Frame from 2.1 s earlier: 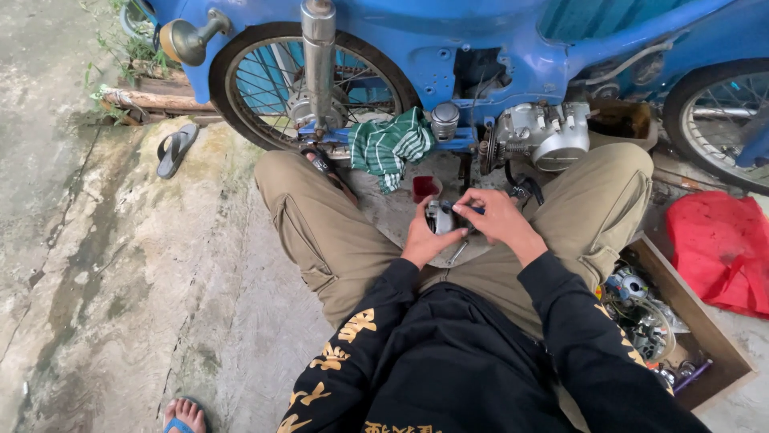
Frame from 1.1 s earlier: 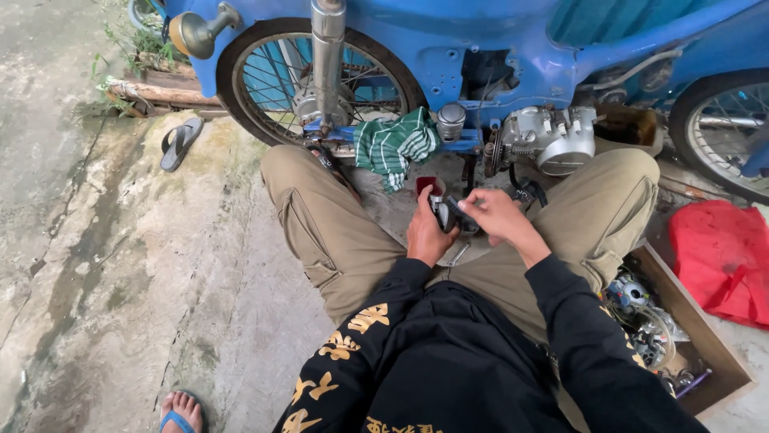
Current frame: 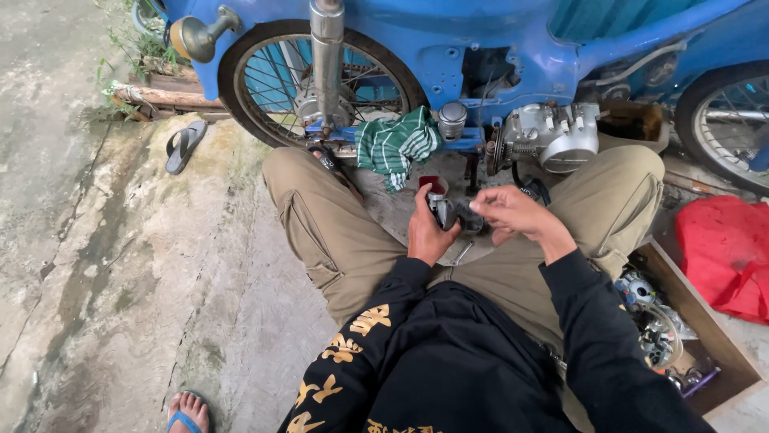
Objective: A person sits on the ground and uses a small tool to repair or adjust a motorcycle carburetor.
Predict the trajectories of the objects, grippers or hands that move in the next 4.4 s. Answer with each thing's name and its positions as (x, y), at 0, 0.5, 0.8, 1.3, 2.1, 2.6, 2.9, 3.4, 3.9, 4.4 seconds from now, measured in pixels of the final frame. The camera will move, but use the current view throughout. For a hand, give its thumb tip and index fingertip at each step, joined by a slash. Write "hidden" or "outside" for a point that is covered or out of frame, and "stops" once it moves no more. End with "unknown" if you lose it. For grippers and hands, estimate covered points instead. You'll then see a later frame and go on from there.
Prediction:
blue-handled brush: (477, 213) (470, 221) (474, 223) (477, 239) (474, 216) (476, 228) (480, 215) (476, 212) (476, 217) (472, 231)
left hand: (458, 220)/(430, 182) (424, 193)/(439, 191) (427, 193)/(443, 192) (427, 196)/(440, 194) (425, 193)/(447, 194) (426, 192)/(445, 191) (430, 196)/(450, 195) (431, 196)/(447, 200) (421, 196)/(442, 202) (420, 195)/(438, 205)
right hand: (475, 209)/(482, 216) (450, 222)/(451, 218) (456, 224)/(457, 220) (450, 244)/(450, 241) (455, 218)/(457, 215) (457, 229)/(457, 225) (460, 213)/(462, 212) (457, 210)/(462, 211) (453, 218)/(455, 213) (448, 233)/(451, 227)

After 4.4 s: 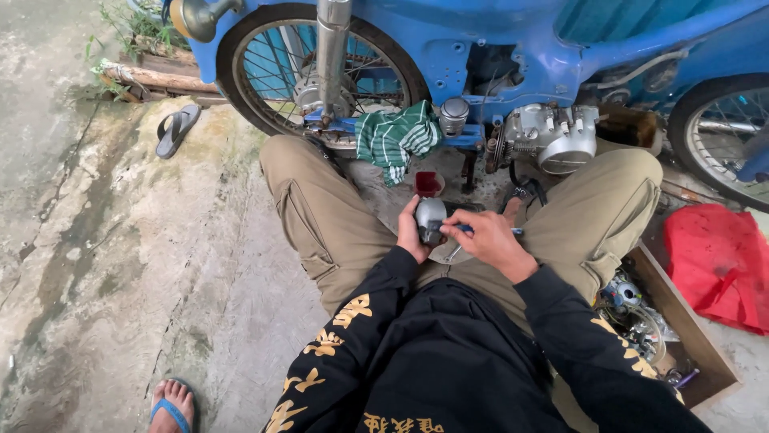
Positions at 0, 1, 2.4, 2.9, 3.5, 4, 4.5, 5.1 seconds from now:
left hand: (417, 191)/(433, 203) (424, 203)/(425, 192) (410, 192)/(424, 187) (402, 185)/(421, 187) (413, 189)/(437, 188) (412, 188)/(439, 192) (403, 192)/(431, 200) (391, 193)/(409, 203)
right hand: (445, 231)/(448, 225) (450, 228)/(454, 223) (451, 212)/(454, 208) (444, 221)/(448, 218) (456, 214)/(456, 212) (457, 220)/(457, 216) (447, 216)/(450, 213) (439, 230)/(445, 226)

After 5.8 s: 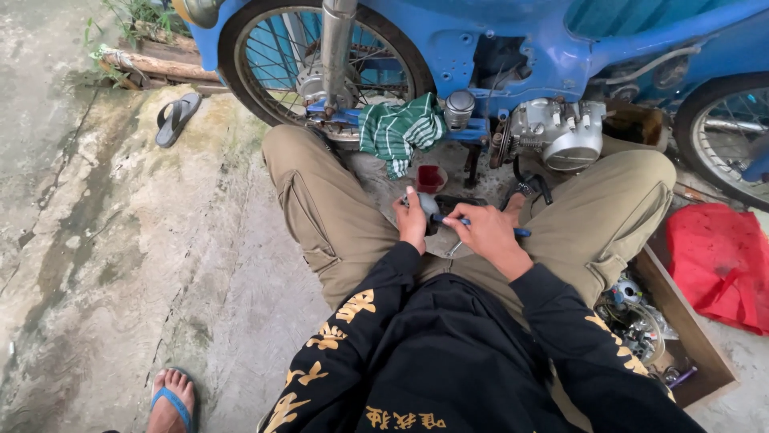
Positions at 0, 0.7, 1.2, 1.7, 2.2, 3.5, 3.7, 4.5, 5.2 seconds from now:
silver domed metal part: (425, 210) (439, 224) (439, 226) (439, 224) (438, 225) (434, 213) stops
blue-handled brush: (476, 225) (483, 217) (483, 220) (482, 226) (482, 223) (475, 197) (471, 192) (483, 177) (473, 177)
left hand: (408, 186)/(403, 197) (434, 195)/(427, 210) (437, 199)/(430, 214) (437, 198)/(429, 213) (437, 198)/(431, 212) (436, 187)/(434, 200) stops
right hand: (451, 222)/(452, 220) (454, 224)/(460, 223) (455, 229)/(461, 229) (453, 233)/(459, 230) (455, 231)/(460, 227) (482, 197)/(462, 175) (466, 192)/(463, 171) (466, 187)/(462, 176) (452, 199)/(454, 196)

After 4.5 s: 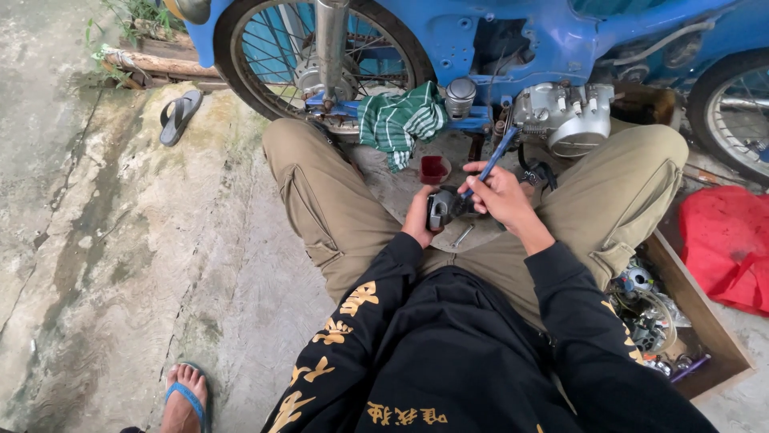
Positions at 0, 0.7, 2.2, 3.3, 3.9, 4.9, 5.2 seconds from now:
blue-handled brush: (487, 170) (477, 170) (474, 172) (481, 169) (473, 169) (483, 163) (496, 156)
right hand: (470, 180)/(465, 169) (456, 193)/(459, 189) (457, 186)/(461, 188) (465, 174)/(468, 181) (453, 182)/(458, 185) (461, 170)/(466, 175) (479, 163)/(477, 170)

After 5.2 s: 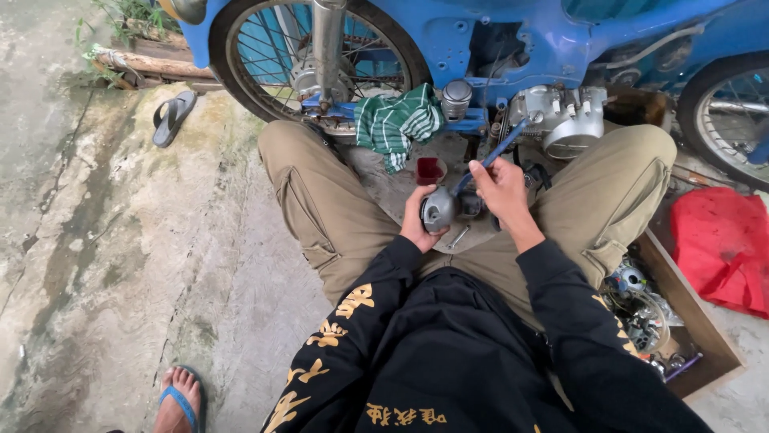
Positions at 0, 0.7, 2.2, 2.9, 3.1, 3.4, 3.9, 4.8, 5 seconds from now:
blue-handled brush: (491, 158) (481, 160) (479, 162) (486, 161) (469, 172) (483, 161) (484, 161) (498, 173) (483, 189)
left hand: (435, 183)/(436, 195) (425, 184)/(440, 189) (436, 189)/(445, 187) (439, 188)/(446, 187) (439, 189)/(445, 189) (442, 189)/(448, 188) (443, 188)/(452, 185) (434, 185)/(443, 182) (434, 185)/(442, 182)
right hand: (474, 164)/(473, 171) (466, 167)/(466, 172) (465, 173)/(466, 175) (467, 172)/(470, 174) (455, 187)/(457, 188) (468, 171)/(470, 174) (469, 169)/(472, 175) (473, 176)/(466, 170) (458, 184)/(452, 184)

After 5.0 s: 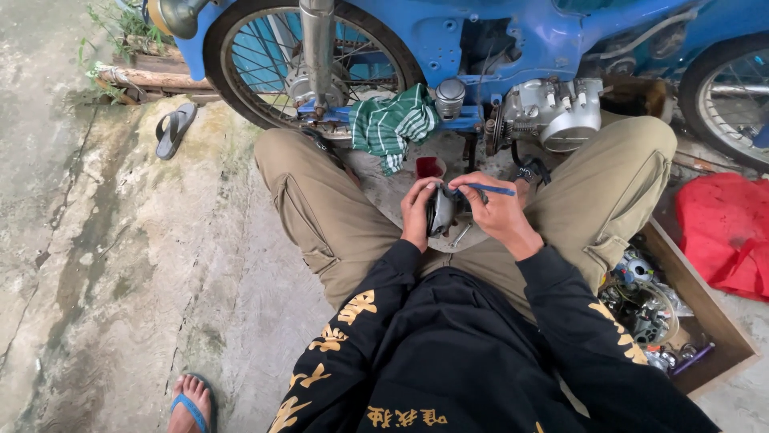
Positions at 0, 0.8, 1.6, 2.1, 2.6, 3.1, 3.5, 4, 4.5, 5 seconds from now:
blue-handled brush: (482, 188) (490, 167) (492, 165) (484, 171) (486, 172) (490, 172) (488, 175) (474, 186) (470, 189) (462, 195)
right hand: (457, 184)/(451, 184) (470, 168)/(462, 167) (475, 172)/(467, 167) (466, 176)/(458, 172) (466, 177)/(458, 171) (471, 175)/(461, 169) (468, 175)/(459, 173) (459, 179)/(450, 177) (453, 181)/(447, 181) (450, 187)/(442, 180)

